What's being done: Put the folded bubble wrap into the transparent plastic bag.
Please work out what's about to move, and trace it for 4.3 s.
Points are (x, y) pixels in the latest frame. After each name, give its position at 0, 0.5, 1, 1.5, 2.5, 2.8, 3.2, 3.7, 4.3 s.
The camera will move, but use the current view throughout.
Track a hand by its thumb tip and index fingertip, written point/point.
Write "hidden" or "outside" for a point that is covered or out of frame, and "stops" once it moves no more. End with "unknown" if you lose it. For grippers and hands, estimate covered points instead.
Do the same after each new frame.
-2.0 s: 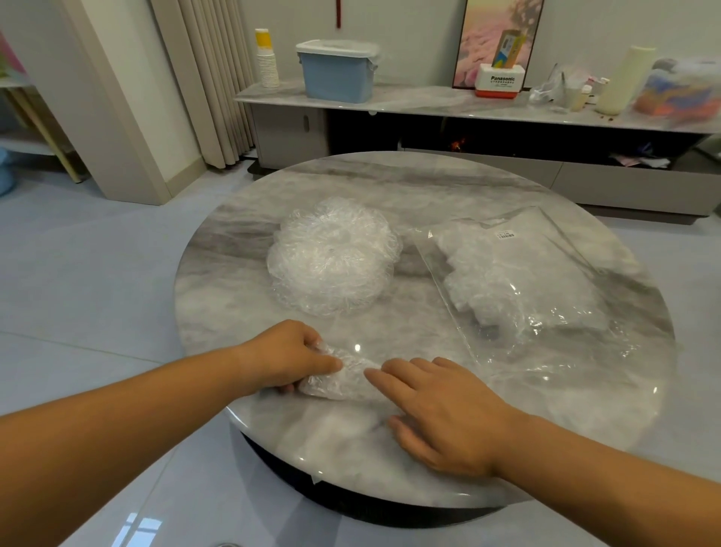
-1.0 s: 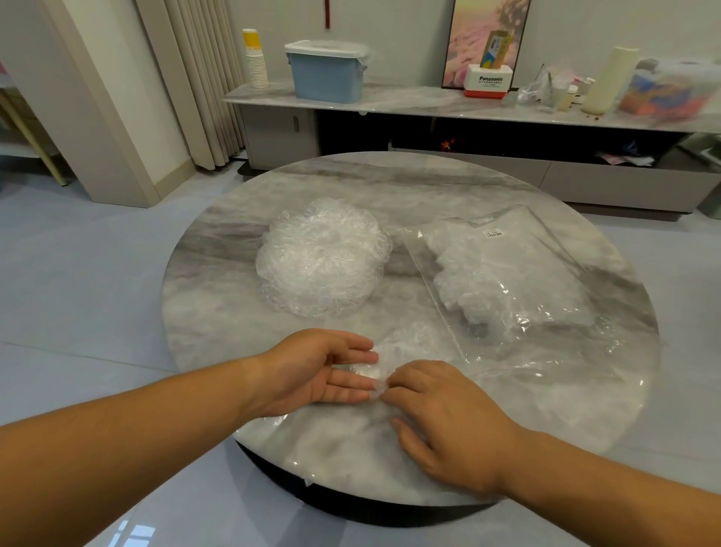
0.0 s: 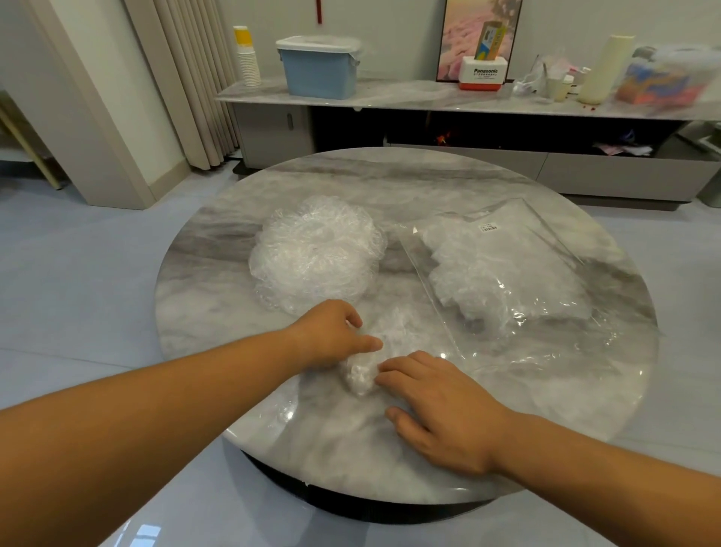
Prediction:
small clear bubble wrap piece: (377, 352) (384, 334) (387, 348) (389, 343) (560, 339) (549, 360) (520, 341) hidden hidden
transparent plastic bag: (505, 280) (505, 280) (505, 280) (505, 280) (505, 280) (508, 279) (506, 286) (489, 279) (484, 278)
left hand: (383, 345)/(363, 328) (383, 316)/(387, 313) (378, 342)/(401, 337) (384, 336)/(392, 317) (541, 386)/(510, 353) (536, 392)/(492, 317) (543, 418)/(506, 332) (513, 441)/(490, 378) (511, 435)/(490, 377)
right hand: (388, 409)/(374, 383) (415, 306)/(396, 315) (427, 316)/(399, 326) (419, 344)/(395, 327) (619, 276)/(575, 331) (602, 304)/(546, 355) (569, 288)/(513, 325) (588, 247)/(514, 279) (589, 239)/(500, 257)

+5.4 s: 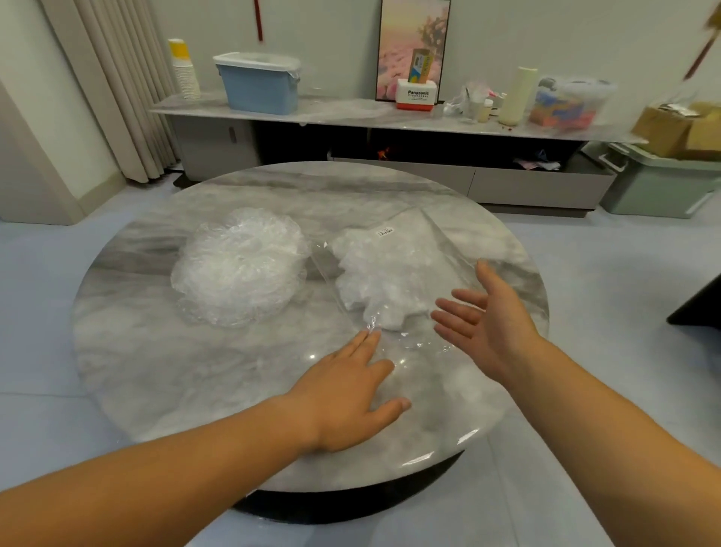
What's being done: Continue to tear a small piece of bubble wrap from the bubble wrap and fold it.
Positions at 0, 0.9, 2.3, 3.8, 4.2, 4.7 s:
small clear bubble wrap piece: hidden hidden (274, 338) (287, 358) (275, 371) (270, 381)
transparent plastic bag: (400, 277) (404, 274) (414, 275) stops
left hand: (407, 399)/(395, 361) (269, 286)/(269, 267) (274, 426)/(297, 401) (276, 365)/(242, 326) (278, 386)/(258, 330) (264, 385)/(240, 385)
right hand: (474, 263)/(450, 294) (326, 354)/(330, 328) (310, 416)/(304, 410) (290, 326)/(290, 338) (290, 397)/(286, 384) (275, 409)/(285, 395)

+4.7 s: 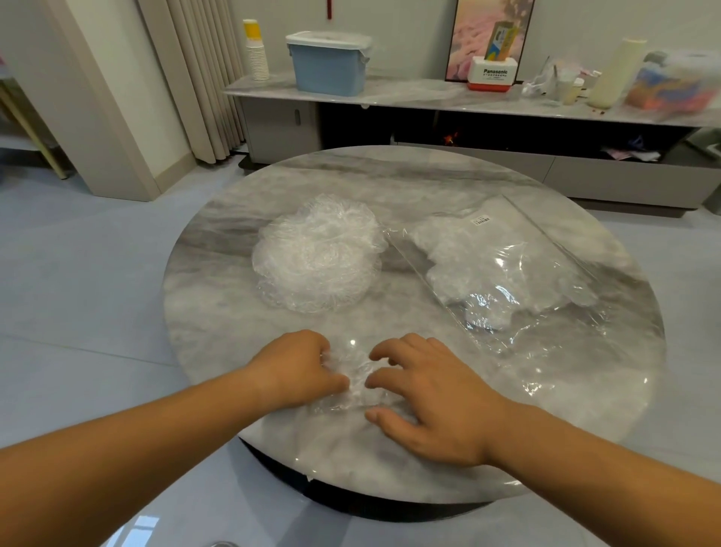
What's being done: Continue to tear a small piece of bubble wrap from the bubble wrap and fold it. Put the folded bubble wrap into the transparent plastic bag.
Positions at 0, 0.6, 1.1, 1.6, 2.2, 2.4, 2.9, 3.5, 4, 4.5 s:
small clear bubble wrap piece: (355, 378) (369, 368) (391, 364) (397, 369) (401, 342) (407, 353) (404, 361) (435, 320) (575, 325) (577, 350)
left hand: (347, 380)/(321, 377) (364, 349)/(359, 356) (355, 363)/(381, 353) (395, 345)/(373, 331) (394, 345)/(398, 340) (403, 355)/(412, 345) (391, 347)/(420, 359) (422, 334)/(434, 300) (556, 348)/(546, 318) (558, 391)/(523, 314)
right hand: (368, 411)/(370, 394) (367, 423)/(356, 401) (403, 424)/(373, 400) (407, 430)/(404, 421) (441, 331)/(426, 339) (443, 308)/(417, 327) (436, 340)/(412, 352) (474, 303)/(450, 326) (646, 278)/(588, 324) (632, 296)/(580, 347)

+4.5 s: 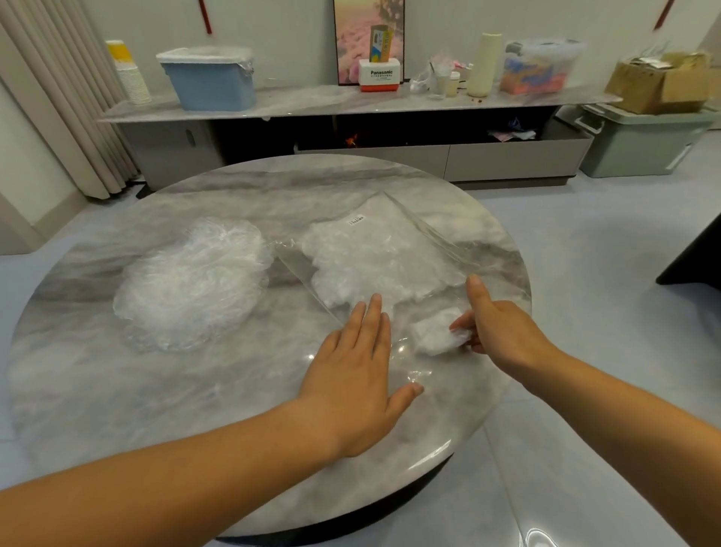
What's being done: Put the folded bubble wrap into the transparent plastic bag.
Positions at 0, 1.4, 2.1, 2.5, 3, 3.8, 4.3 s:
transparent plastic bag: (383, 271) (344, 281) (353, 279) stops
left hand: (419, 377)/(386, 308) (358, 396)/(361, 329) (240, 310)/(242, 289) (230, 308)/(217, 294) (223, 323)/(215, 290) (218, 463)/(228, 394) (222, 436)/(225, 431)
right hand: (472, 272)/(446, 327) (395, 246)/(388, 272) (296, 329)/(328, 338) (270, 378)/(294, 346) (268, 376)/(294, 349) (265, 452)/(261, 436) (275, 430)/(266, 420)

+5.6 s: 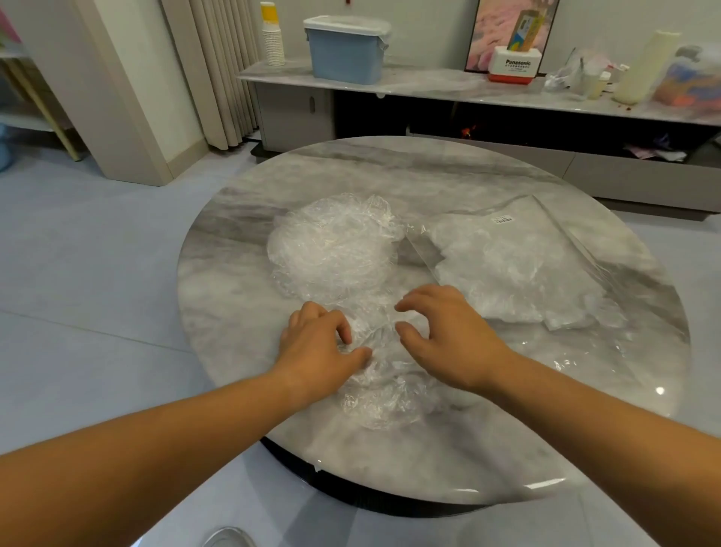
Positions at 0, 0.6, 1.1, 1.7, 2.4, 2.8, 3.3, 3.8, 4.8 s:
small clear bubble wrap piece: (377, 333) (373, 335) (371, 350) (374, 359) (399, 351) (406, 351) (402, 357) (409, 361) (440, 349)
left hand: (373, 350)/(349, 340) (368, 339)/(333, 295) (359, 387)/(352, 301) (351, 342)/(327, 340) (374, 320)/(372, 353) (378, 337)/(388, 346) (396, 338)/(379, 322) (407, 359)/(389, 348) (429, 357)/(447, 336)
right hand: (398, 320)/(394, 304) (387, 310)/(389, 312) (399, 388)/(391, 381) (395, 404)/(395, 388) (377, 427)/(375, 403) (408, 423)/(392, 401) (410, 429)/(401, 408) (430, 422)/(416, 398) (481, 287)/(451, 304)

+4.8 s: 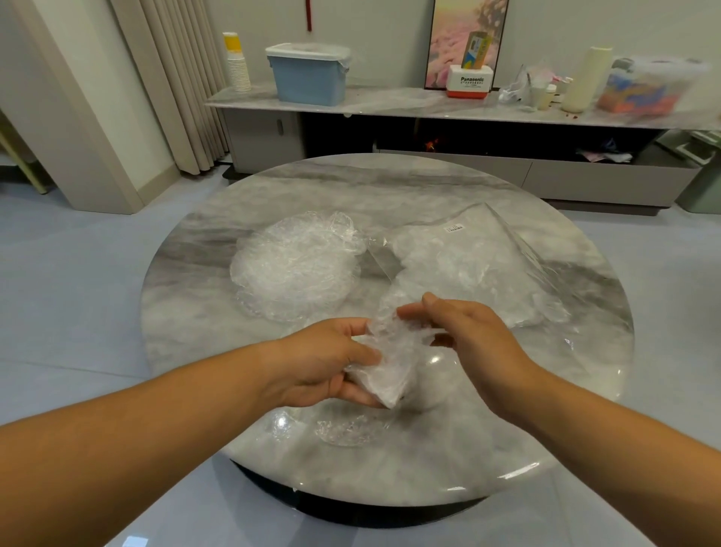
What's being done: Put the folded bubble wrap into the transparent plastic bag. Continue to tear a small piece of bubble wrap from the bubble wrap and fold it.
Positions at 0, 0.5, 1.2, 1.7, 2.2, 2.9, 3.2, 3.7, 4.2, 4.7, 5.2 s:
small clear bubble wrap piece: (391, 355) (373, 351) (483, 322) (545, 343) hidden hidden hidden hidden hidden hidden hidden
small clear bubble wrap piece: (344, 412) (344, 412) (344, 412) (344, 412) (344, 412) (344, 412) (344, 412) (344, 412) (340, 375) stops
transparent plastic bag: (477, 276) (477, 276) (477, 276) (475, 272) (473, 275) (476, 276) (484, 276) (479, 291) stops
left hand: (383, 364)/(400, 342) (380, 329)/(392, 346) (474, 316)/(473, 294) (565, 350)/(541, 299) (571, 348)/(550, 276) (556, 358)/(541, 297) (534, 363)/(527, 310) (389, 362)/(376, 347) (325, 457)/(330, 415) (320, 402)/(318, 403) (325, 439)/(322, 402)
right hand: (423, 294)/(397, 312) (385, 393)/(370, 359) (547, 283)/(500, 322) (624, 297)/(556, 340) (640, 261)/(546, 275) (613, 245)/(547, 257) (605, 271)/(546, 291) (457, 298)/(439, 329) (346, 434)/(367, 430) (347, 473)/(344, 452) (345, 452)/(335, 441)

